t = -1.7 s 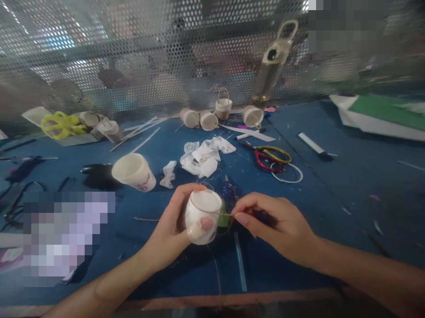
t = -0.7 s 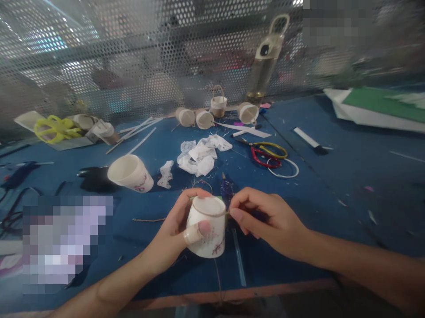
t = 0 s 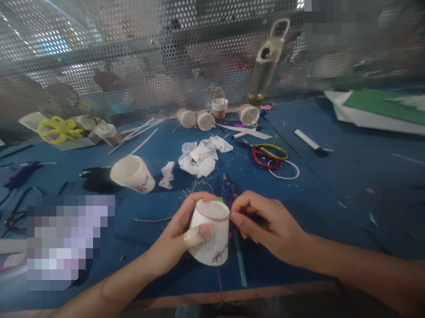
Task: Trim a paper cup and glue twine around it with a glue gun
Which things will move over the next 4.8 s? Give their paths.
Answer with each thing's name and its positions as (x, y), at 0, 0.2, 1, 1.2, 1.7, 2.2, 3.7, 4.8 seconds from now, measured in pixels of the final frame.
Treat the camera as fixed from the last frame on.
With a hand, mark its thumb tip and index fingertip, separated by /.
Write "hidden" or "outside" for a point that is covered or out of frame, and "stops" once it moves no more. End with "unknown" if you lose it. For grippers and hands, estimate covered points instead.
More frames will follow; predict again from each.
white printed paper cup: (211, 232) (212, 234) (210, 232) (210, 227) (192, 215) (195, 212) stops
brown twine: (227, 217) (228, 216) (227, 217) (227, 218) (208, 205) (209, 201) (208, 203) (209, 208)
blue hot glue gun: (229, 193) (229, 193) (229, 193) (229, 193) (233, 201) (242, 200) (282, 231) (284, 236)
left hand: (207, 226)/(213, 201) (213, 231)/(215, 197) (216, 233)/(215, 201) (222, 237)/(214, 196) (189, 217)/(194, 186) (197, 203)/(202, 188) (195, 202)/(198, 189) (201, 205)/(197, 188)
right hand: (230, 215)/(236, 222) (230, 214)/(235, 220) (230, 215)/(234, 222) (228, 219)/(235, 225) (247, 206)/(240, 198) (261, 204)/(251, 199) (255, 219)/(275, 223) (257, 231)/(277, 228)

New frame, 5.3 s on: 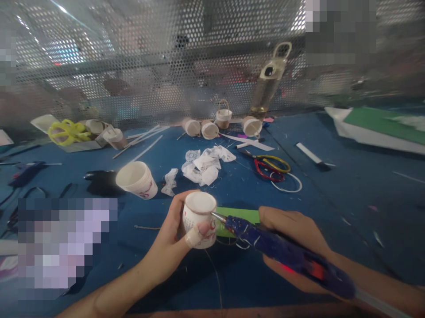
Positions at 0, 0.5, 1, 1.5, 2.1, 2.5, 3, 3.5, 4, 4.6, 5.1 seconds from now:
white printed paper cup: (200, 220) (202, 220) (200, 220) (202, 222) (200, 222) (201, 223) (201, 223) (203, 223) (204, 223) (186, 218) (198, 223)
brown twine: (215, 219) (216, 219) (215, 216) (215, 220) (215, 223) (214, 224) (214, 229) (212, 233) (210, 233) (199, 228) (211, 228)
blue hot glue gun: (290, 254) (288, 254) (287, 245) (289, 247) (292, 247) (292, 247) (293, 250) (296, 254) (298, 254) (247, 227) (236, 215)
left hand: (207, 219)/(200, 197) (208, 219)/(202, 196) (200, 217)/(203, 196) (201, 220)/(203, 195) (196, 220)/(200, 189) (195, 220)/(200, 189) (198, 221)/(202, 196) (197, 219)/(206, 200) (197, 218)/(208, 198) (175, 217)/(186, 190) (197, 224)/(200, 198)
right hand: (262, 248)/(287, 247) (261, 248)/(283, 246) (263, 239)/(287, 242) (264, 240)/(284, 244) (264, 238)/(283, 245) (264, 238)/(284, 245) (264, 238)/(285, 248) (265, 238)/(284, 247) (268, 238)/(285, 248) (257, 226)/(253, 223) (247, 229)/(240, 224)

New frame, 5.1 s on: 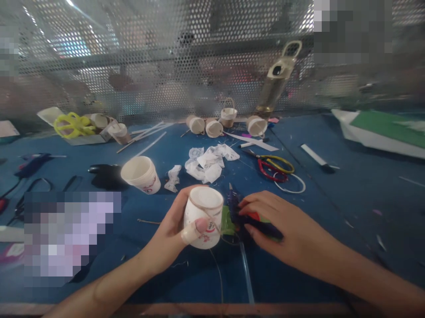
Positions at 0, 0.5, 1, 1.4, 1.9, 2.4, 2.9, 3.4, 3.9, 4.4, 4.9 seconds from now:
white printed paper cup: (204, 217) (209, 218) (212, 222) (215, 230) (219, 236) (222, 240) (223, 242) (223, 243) (224, 245) (211, 230) (207, 222)
brown twine: (218, 223) (228, 226) (235, 225) (238, 225) (238, 228) (240, 231) (241, 232) (242, 228) (242, 229) (234, 221) (228, 211)
left hand: (204, 218)/(206, 193) (216, 224)/(209, 193) (220, 228)/(211, 196) (224, 232)/(213, 202) (224, 237)/(218, 206) (227, 242)/(221, 209) (226, 245)/(222, 209) (220, 236)/(224, 207) (221, 238)/(229, 206) (218, 239)/(217, 198) (210, 217)/(215, 198)
right hand: (252, 226)/(244, 221) (242, 263)/(236, 233) (248, 226)/(249, 233) (246, 223)/(252, 231) (246, 225)/(252, 233) (247, 227)/(253, 235) (246, 228)/(253, 236) (246, 227)/(253, 234) (247, 227)/(253, 235) (245, 219)/(248, 217) (263, 230)/(254, 222)

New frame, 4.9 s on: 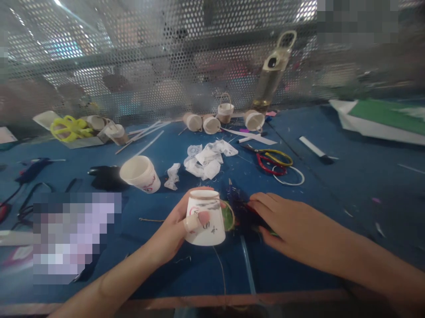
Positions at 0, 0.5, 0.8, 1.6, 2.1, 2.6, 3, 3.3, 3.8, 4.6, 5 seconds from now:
white printed paper cup: (205, 217) (204, 216) (200, 209) (204, 213) (203, 212) (204, 212) (203, 210) (204, 212) stops
brown twine: (226, 205) (226, 208) (223, 205) (221, 199) stops
blue hot glue gun: (243, 212) (249, 206) (287, 228) (296, 238) (297, 240) (298, 248) (297, 247) (298, 247) (299, 253) (303, 243) (304, 251)
left hand: (208, 212)/(213, 193) (208, 209)/(211, 195) (199, 203)/(208, 189) (200, 214)/(201, 183) (205, 215)/(204, 185) (209, 218)/(205, 186) (210, 217)/(204, 184) (208, 219)/(204, 186) (214, 220)/(209, 187) (203, 222)/(205, 191) (206, 221)/(208, 190)
right hand: (262, 222)/(253, 215) (265, 212)/(256, 202) (269, 215)/(278, 220) (262, 228)/(279, 232) (267, 229)/(282, 233) (266, 231)/(285, 239) (267, 231)/(286, 239) (269, 229)/(288, 238) (267, 233)/(287, 241) (268, 228)/(289, 236) (268, 231)/(291, 241)

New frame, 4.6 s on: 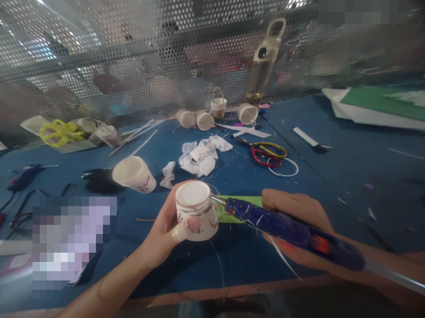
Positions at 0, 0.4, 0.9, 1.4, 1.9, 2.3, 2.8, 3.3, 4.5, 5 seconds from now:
white printed paper cup: (196, 210) (197, 211) (198, 212) (197, 212) (153, 214) (137, 219) (194, 211) (192, 205) (206, 224) (209, 226)
brown twine: (214, 193) (215, 195) (216, 195) (214, 195) (189, 242) (174, 257) (203, 241) (211, 213) (224, 214) (226, 215)
blue hot glue gun: (292, 232) (293, 240) (294, 239) (295, 238) (246, 215) (240, 208) (237, 210) (230, 196) stops
left hand: (195, 218)/(198, 187) (198, 217)/(200, 187) (196, 217)/(198, 189) (192, 216)/(199, 185) (130, 232)/(163, 174) (105, 227)/(155, 174) (197, 213)/(197, 187) (207, 214)/(193, 184) (217, 222)/(207, 198) (214, 224)/(209, 199)
right hand: (261, 220)/(280, 227) (261, 223)/(283, 231) (263, 224)/(281, 234) (261, 224)/(280, 231) (256, 212)/(254, 210) (257, 214)/(251, 205) (240, 230)/(238, 215) (220, 256)/(219, 223) (227, 211)/(232, 218) (227, 214)/(235, 219)

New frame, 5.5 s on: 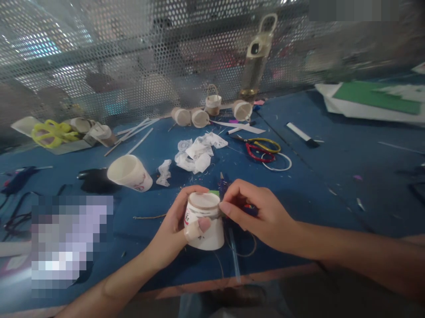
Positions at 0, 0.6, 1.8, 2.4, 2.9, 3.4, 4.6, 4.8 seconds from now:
white printed paper cup: (204, 221) (204, 222) (190, 211) (188, 207) (181, 208) (186, 207) (185, 205) (185, 204)
brown twine: (218, 208) (220, 208) (218, 208) (208, 212) (206, 205) (210, 214) (213, 212) (213, 212)
blue hot glue gun: (224, 190) (224, 190) (230, 204) (242, 179) (271, 210) (274, 217) (276, 219) (277, 220)
left hand: (207, 218)/(204, 193) (204, 219)/(208, 190) (192, 203)/(200, 186) (189, 201)/(196, 182) (172, 203)/(184, 171) (180, 205)/(186, 180) stops
right hand: (220, 206)/(229, 211) (221, 205)/(231, 211) (241, 218)/(245, 208) (243, 186)/(247, 180) (241, 210)/(256, 215) (244, 217)/(261, 218) (248, 215)/(267, 218) (248, 216)/(266, 218)

